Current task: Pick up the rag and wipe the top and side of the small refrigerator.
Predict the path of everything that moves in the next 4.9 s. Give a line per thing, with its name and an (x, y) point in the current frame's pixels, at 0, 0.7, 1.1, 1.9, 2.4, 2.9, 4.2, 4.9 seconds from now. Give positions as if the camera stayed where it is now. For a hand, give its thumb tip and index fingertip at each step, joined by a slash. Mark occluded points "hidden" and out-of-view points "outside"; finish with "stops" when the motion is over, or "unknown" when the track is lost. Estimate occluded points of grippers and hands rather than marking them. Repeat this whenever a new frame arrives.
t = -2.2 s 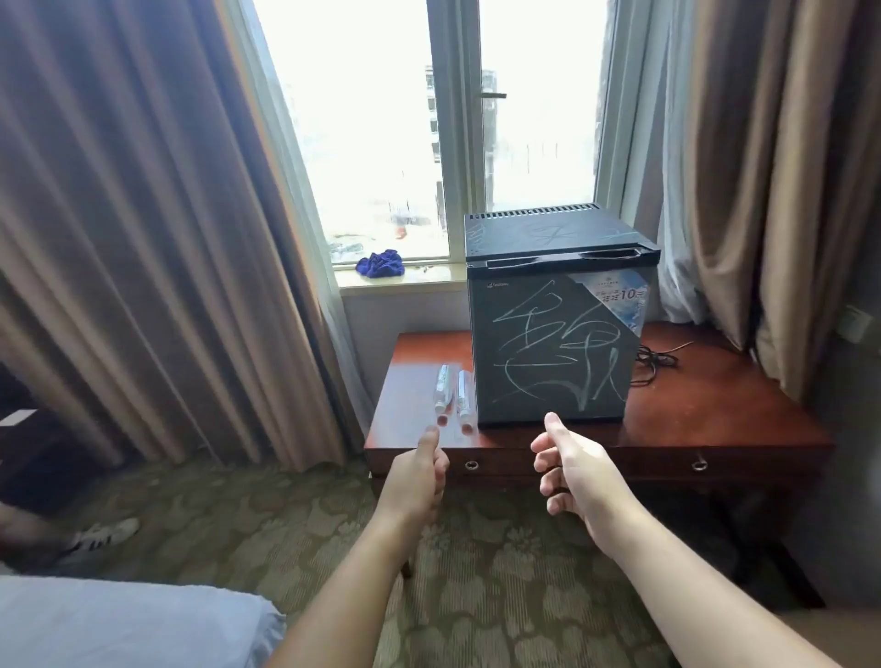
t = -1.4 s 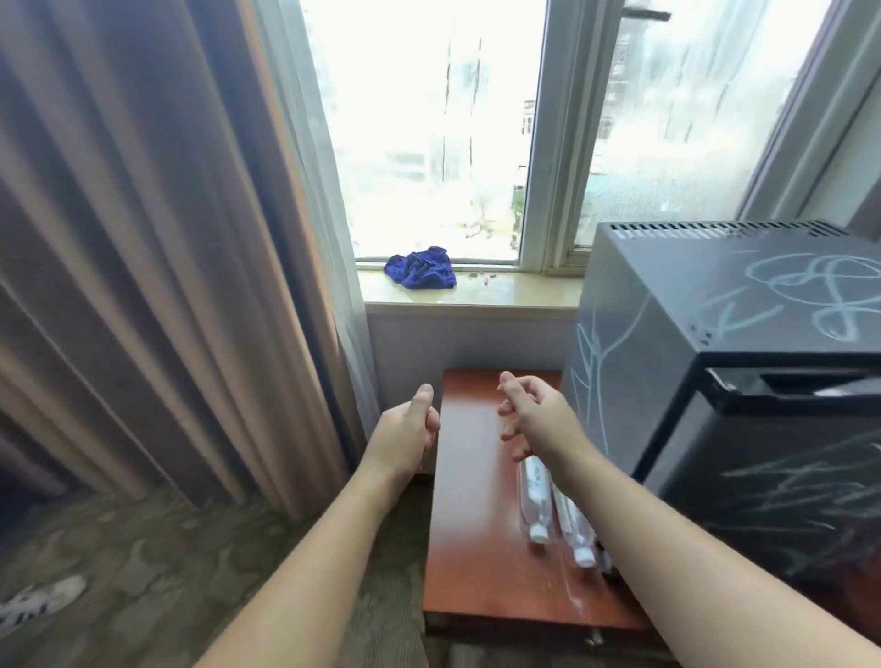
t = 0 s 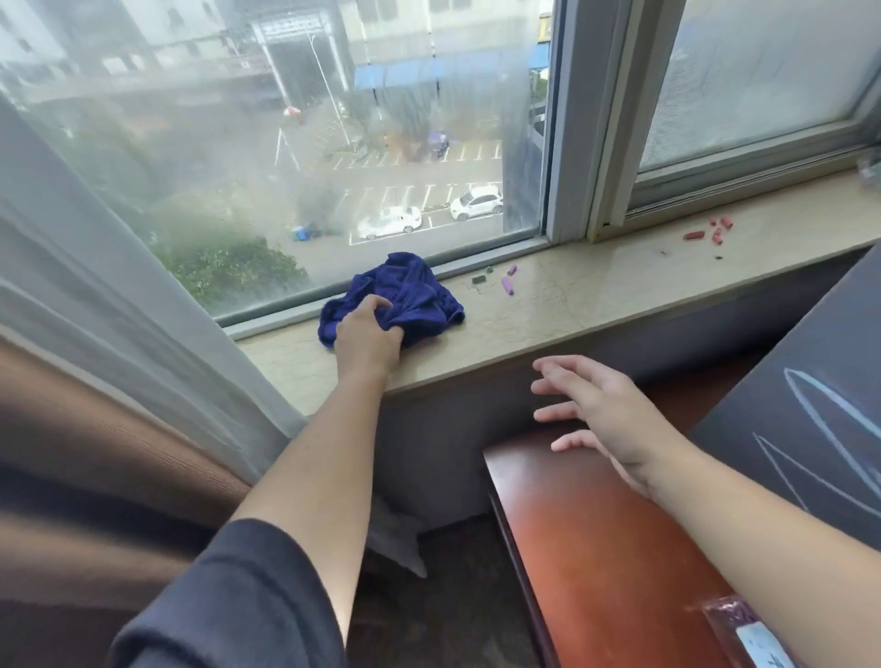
dark blue rag: (395, 299) outside hidden hidden hidden hidden hidden hidden
right hand: (546, 368)/(536, 368) outside unknown

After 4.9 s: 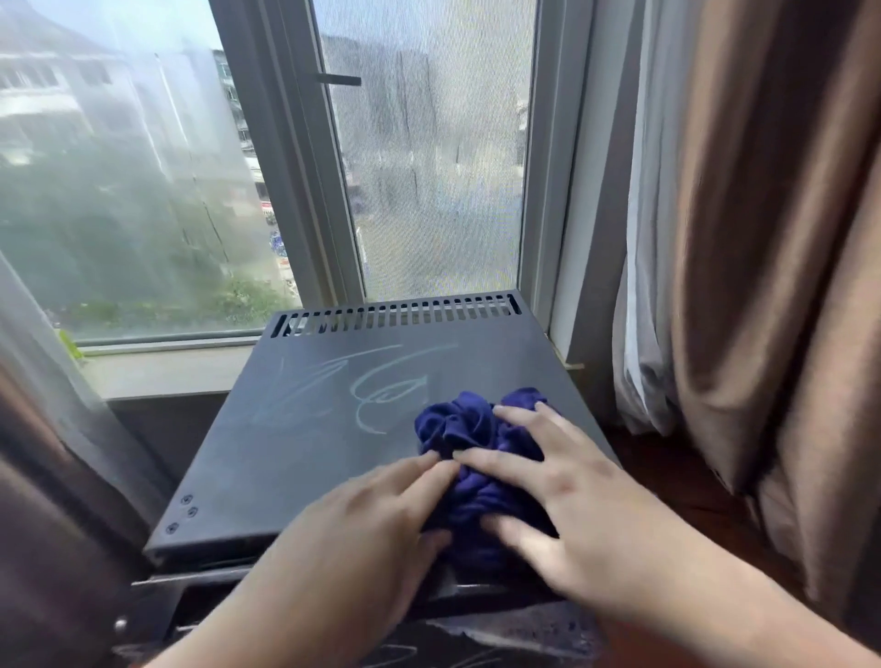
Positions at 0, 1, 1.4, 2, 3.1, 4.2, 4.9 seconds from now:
dark blue rag: (479, 466) (258, 472) (231, 383) (409, 412) (403, 390) (313, 390) (279, 358)
left hand: (444, 542)/(462, 475) (154, 521)/(169, 453) (160, 476)/(172, 430) (391, 451)/(409, 375) (243, 408)/(300, 369) (292, 432)/(300, 328) (221, 382)/(241, 335)
right hand: (472, 517)/(444, 438) (199, 501)/(199, 435) (231, 397)/(238, 363) (412, 426)/(401, 377) (528, 384)/(489, 365) (369, 380)/(348, 349) (253, 407)/(280, 358)

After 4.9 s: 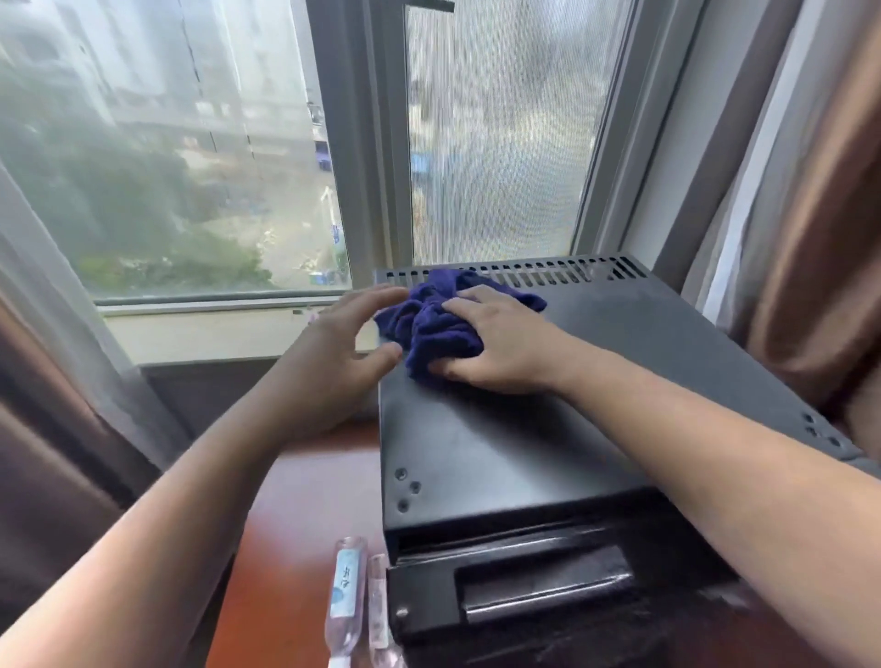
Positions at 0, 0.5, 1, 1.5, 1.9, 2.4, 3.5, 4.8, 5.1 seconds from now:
dark blue rag: (440, 320) (388, 362) (425, 465) (404, 307) (430, 446) (395, 344) (727, 385) (691, 377) (544, 297)
left hand: (396, 345)/(414, 292) (350, 382)/(359, 328) (401, 460)/(416, 376) (383, 295)/(403, 281) (351, 428)/(360, 394) (327, 427)/(343, 405) (750, 394)/(721, 316) (739, 409)/(682, 326) (552, 306)/(543, 259)
right hand: (424, 372)/(430, 320) (392, 404)/(372, 311) (431, 521)/(394, 407) (394, 348)/(392, 300) (443, 493)/(414, 398) (398, 385)/(394, 317) (721, 413)/(678, 349) (692, 425)/(638, 357) (535, 320)/(517, 274)

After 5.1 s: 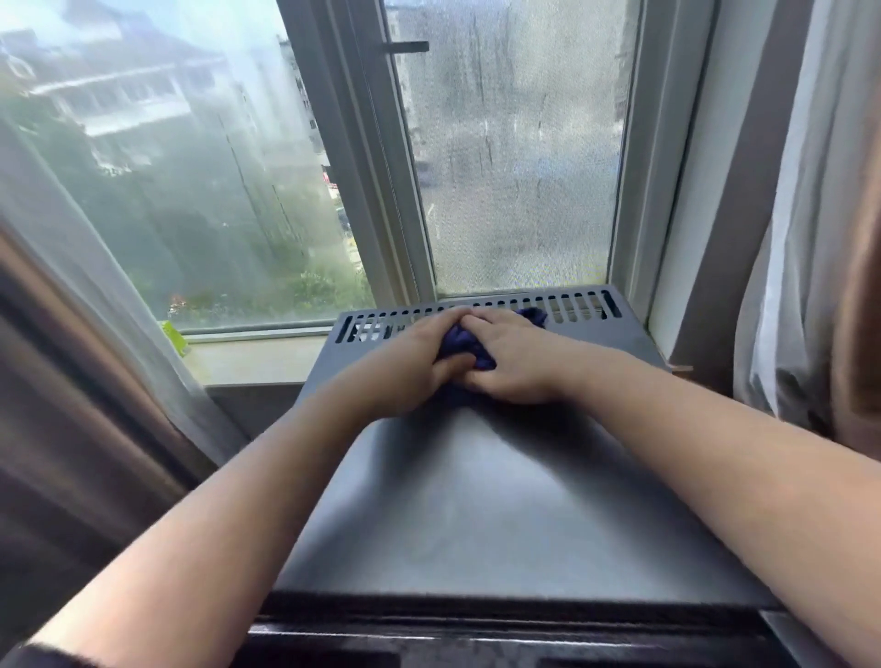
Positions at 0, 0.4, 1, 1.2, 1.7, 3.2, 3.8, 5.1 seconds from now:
dark blue rag: (471, 346) (496, 367) (657, 356) (647, 365) (397, 570) outside outside outside
left hand: (468, 359)/(471, 305) (504, 387)/(510, 325) (660, 375)/(657, 316) (648, 395)/(640, 330) (398, 667)/(385, 494) outside outside outside
right hand: (456, 372)/(454, 319) (481, 407)/(483, 341) (639, 394)/(633, 347) (630, 419)/(633, 350) (420, 651)/(415, 488) outside outside outside

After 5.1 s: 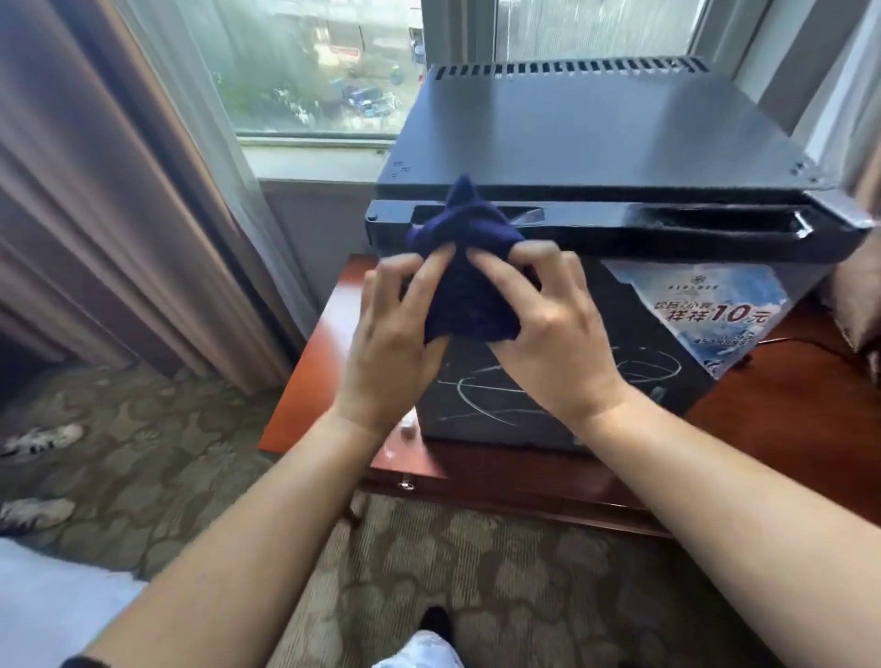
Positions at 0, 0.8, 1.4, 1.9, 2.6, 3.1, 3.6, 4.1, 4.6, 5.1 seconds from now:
dark blue rag: (465, 269) (437, 354) (581, 421) (659, 364) (700, 374) (601, 453) (462, 414) (482, 400) (588, 405) (432, 394)
left hand: (435, 331)/(436, 254) (415, 385)/(417, 327) (552, 451)/(568, 400) (625, 405)/(637, 355) (663, 410)/(686, 357) (572, 475)/(591, 438) (453, 435)/(413, 411) (475, 424)/(466, 403) (567, 427)/(549, 402) (414, 413)/(389, 399)
right hand: (498, 307)/(490, 254) (469, 374)/(448, 331) (584, 452)/(605, 416) (655, 403)/(688, 370) (693, 407)/(730, 379) (591, 472)/(615, 455) (468, 438)/(491, 424) (485, 433)/(514, 416) (580, 434)/(611, 414) (425, 421)/(447, 404)

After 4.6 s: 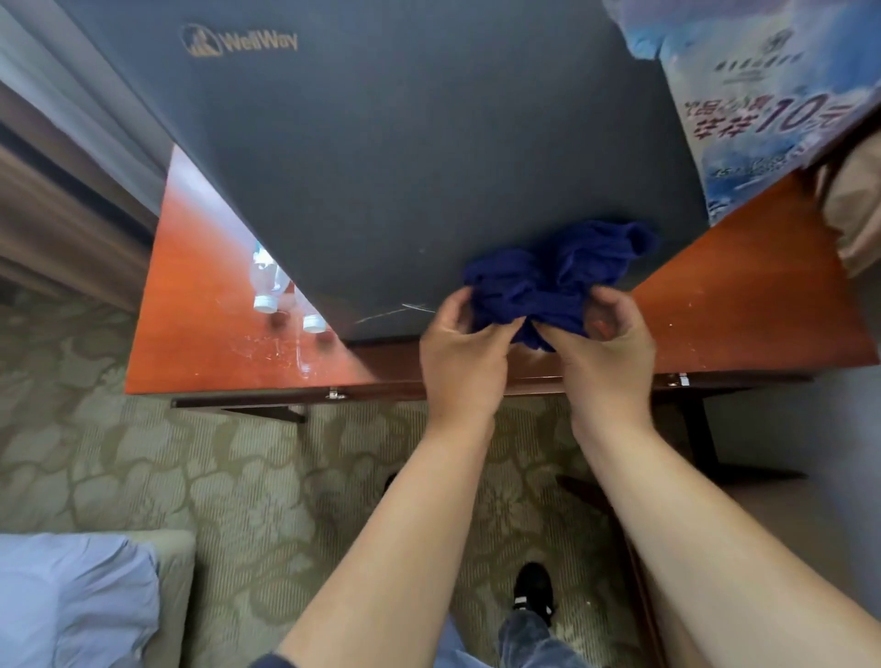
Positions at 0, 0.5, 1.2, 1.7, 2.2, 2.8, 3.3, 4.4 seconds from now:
dark blue rag: (548, 282) (334, 295) (413, 333) (623, 314) (577, 334) (419, 331) (450, 310) (476, 345)
left hand: (522, 315)/(497, 285) (311, 328)/(274, 311) (401, 351)/(392, 334) (618, 336)/(609, 324) (558, 349)/(550, 334) (397, 351)/(392, 332) (430, 327)/(428, 314) (447, 365)/(440, 353)
right hand: (538, 320)/(575, 289) (330, 336)/(357, 308) (413, 358)/(433, 330) (625, 343)/(636, 316) (571, 358)/(570, 338) (417, 356)/(426, 336) (465, 333)/(468, 315) (486, 372)/(489, 355)

